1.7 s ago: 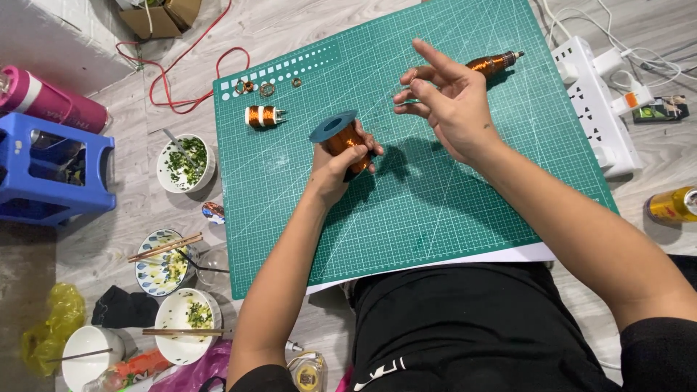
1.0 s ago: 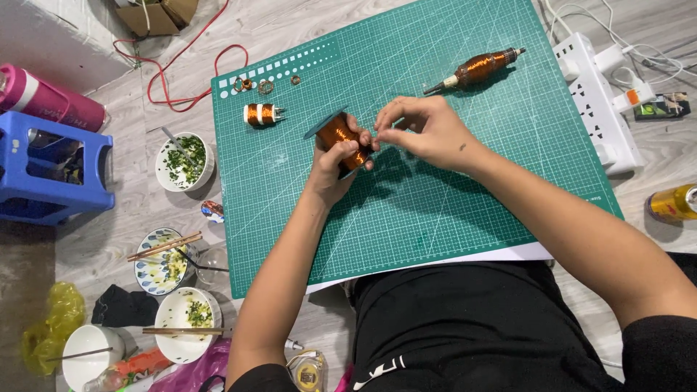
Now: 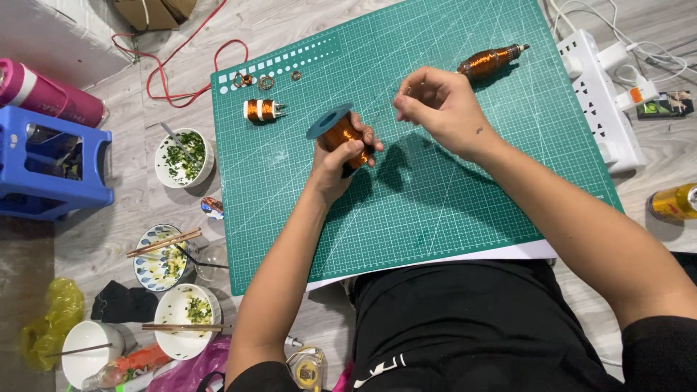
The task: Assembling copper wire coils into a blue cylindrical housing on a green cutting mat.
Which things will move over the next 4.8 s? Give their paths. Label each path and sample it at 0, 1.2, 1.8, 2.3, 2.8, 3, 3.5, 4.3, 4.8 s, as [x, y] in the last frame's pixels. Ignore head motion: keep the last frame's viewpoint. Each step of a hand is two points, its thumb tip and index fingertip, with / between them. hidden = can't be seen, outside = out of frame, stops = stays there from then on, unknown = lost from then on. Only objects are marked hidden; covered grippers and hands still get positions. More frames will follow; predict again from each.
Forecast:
left hand: [361, 144]/[360, 129] [357, 138]/[351, 122] [377, 157]/[377, 133] [367, 146]/[363, 124] [367, 148]/[362, 132] [370, 148]/[363, 132] [361, 143]/[357, 130] [362, 145]/[358, 131] [364, 149]/[361, 130]
right hand: [397, 106]/[398, 101] [422, 74]/[426, 60] [482, 33]/[461, 50] [463, 36]/outside [489, 14]/[477, 70] [497, 10]/[436, 50] [517, 13]/[471, 11] [532, 12]/[481, 21] [527, 50]/[434, 17]

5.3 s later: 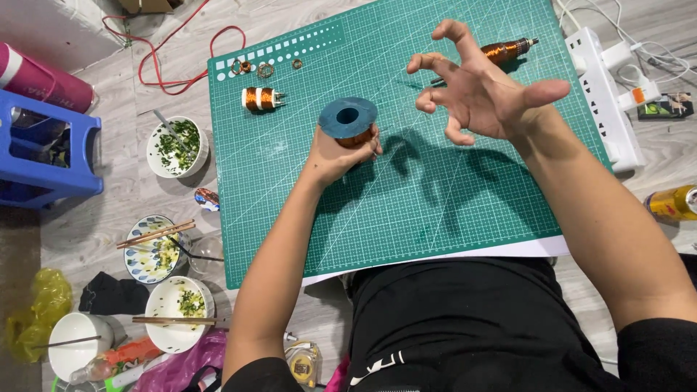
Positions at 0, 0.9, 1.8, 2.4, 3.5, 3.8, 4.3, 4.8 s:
blue spool of copper wire: [350, 126] [333, 123] [329, 121] [337, 123] stops
left hand: [378, 145]/[374, 126] [365, 139]/[359, 117] [359, 136]/[342, 111] [365, 135]/[354, 126] [368, 134]/[355, 131] [364, 130]/[354, 122] [360, 129]/[349, 121] [364, 132]/[354, 126]
right hand: [568, 81]/[441, 32] [470, 63]/[457, 5] [493, 16]/outside [479, 38]/outside outside/[537, 36] outside [496, 15]/[537, 9] outside

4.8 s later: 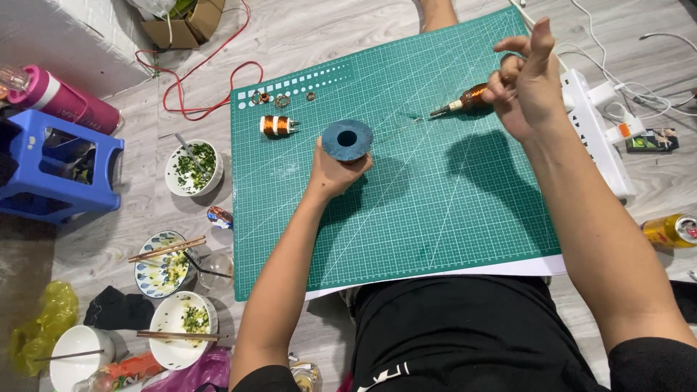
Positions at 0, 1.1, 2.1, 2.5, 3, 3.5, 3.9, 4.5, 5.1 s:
blue spool of copper wire: [347, 145] [342, 158] [358, 180] [359, 182] [378, 185] [372, 164] [381, 162] [376, 167] [372, 165]
left hand: [370, 155]/[361, 149] [364, 176]/[364, 162] [365, 206]/[358, 195] [362, 210]/[355, 200] [390, 214]/[385, 196] [400, 183]/[394, 168] [405, 175]/[403, 159] [401, 175]/[396, 168] [399, 177]/[388, 165]
right hand: [554, 26]/[506, 48] [515, 155]/[486, 125] [587, 272]/[511, 144] [552, 174]/[529, 134] [421, 208]/[418, 188] [411, 171]/[407, 171] [410, 164]/[408, 163] stops

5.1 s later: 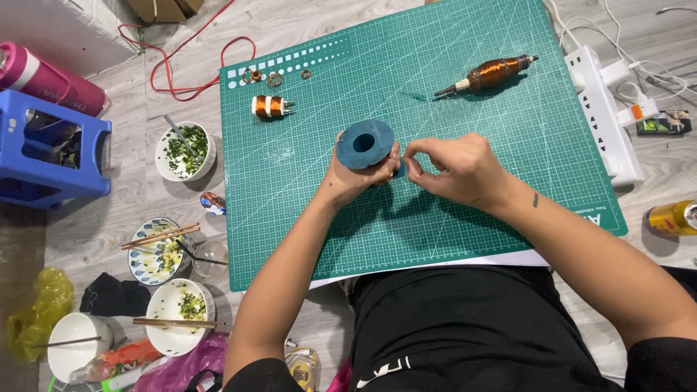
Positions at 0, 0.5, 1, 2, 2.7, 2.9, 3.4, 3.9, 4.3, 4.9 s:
left hand: [399, 163]/[387, 151] [407, 161]/[402, 149] [404, 151]/[397, 155] [398, 151]/[392, 153] [398, 157]/[381, 159] [399, 158]/[380, 161] [406, 161]/[385, 161] [402, 157]/[383, 163] [398, 153]/[379, 160] [396, 162]/[378, 160]
right hand: [411, 155]/[404, 150] [418, 142]/[410, 139] [412, 147]/[406, 144] [423, 150]/[421, 149] [422, 149]/[418, 148] [422, 150]/[416, 149] [417, 155]/[407, 149] [412, 156]/[402, 155] [417, 163]/[410, 164] [422, 155]/[412, 157]

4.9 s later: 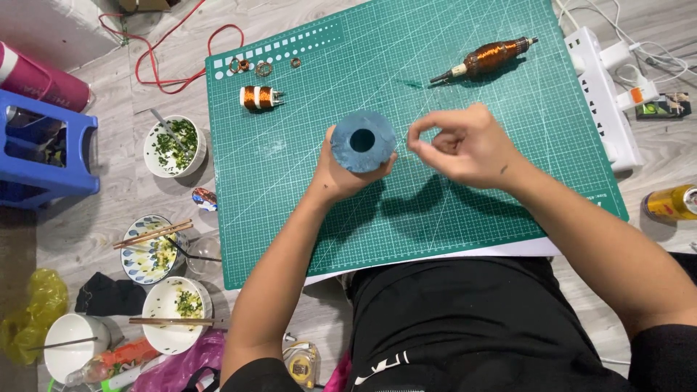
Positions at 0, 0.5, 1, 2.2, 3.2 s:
left hand: [392, 153]/[373, 151] [395, 155]/[374, 156] [395, 156]/[385, 152] [394, 151]/[384, 138] [385, 176]/[379, 132]
right hand: [418, 145]/[408, 147] [423, 134]/[411, 133] [405, 152]/[402, 152] [410, 147]/[403, 150] [411, 142]/[409, 140]

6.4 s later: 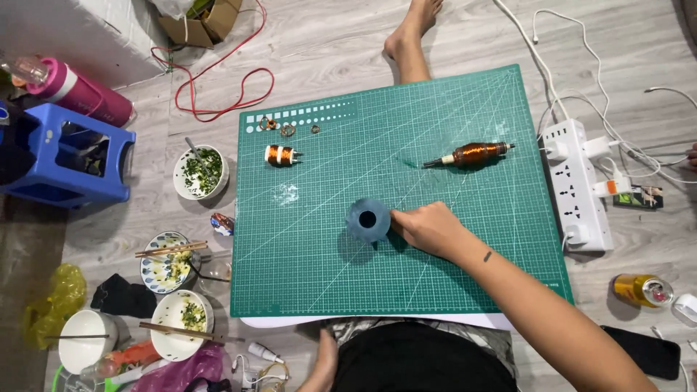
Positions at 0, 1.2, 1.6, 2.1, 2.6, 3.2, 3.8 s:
blue spool of copper wire: [369, 222] [386, 280] [338, 226] [343, 254] [371, 286] [366, 280] [365, 220]
left hand: [345, 379]/[338, 373] [378, 271]/[384, 260] [327, 229]/[322, 221] [324, 245]/[326, 241] [351, 271]/[350, 266] [347, 263]/[348, 257] [366, 213]/[365, 204]
right hand: [403, 222]/[390, 212] [400, 220]/[402, 222] [378, 294]/[375, 299] [384, 268]/[371, 267] [388, 258]/[380, 262] [384, 252]/[367, 249] [386, 227]/[390, 234]

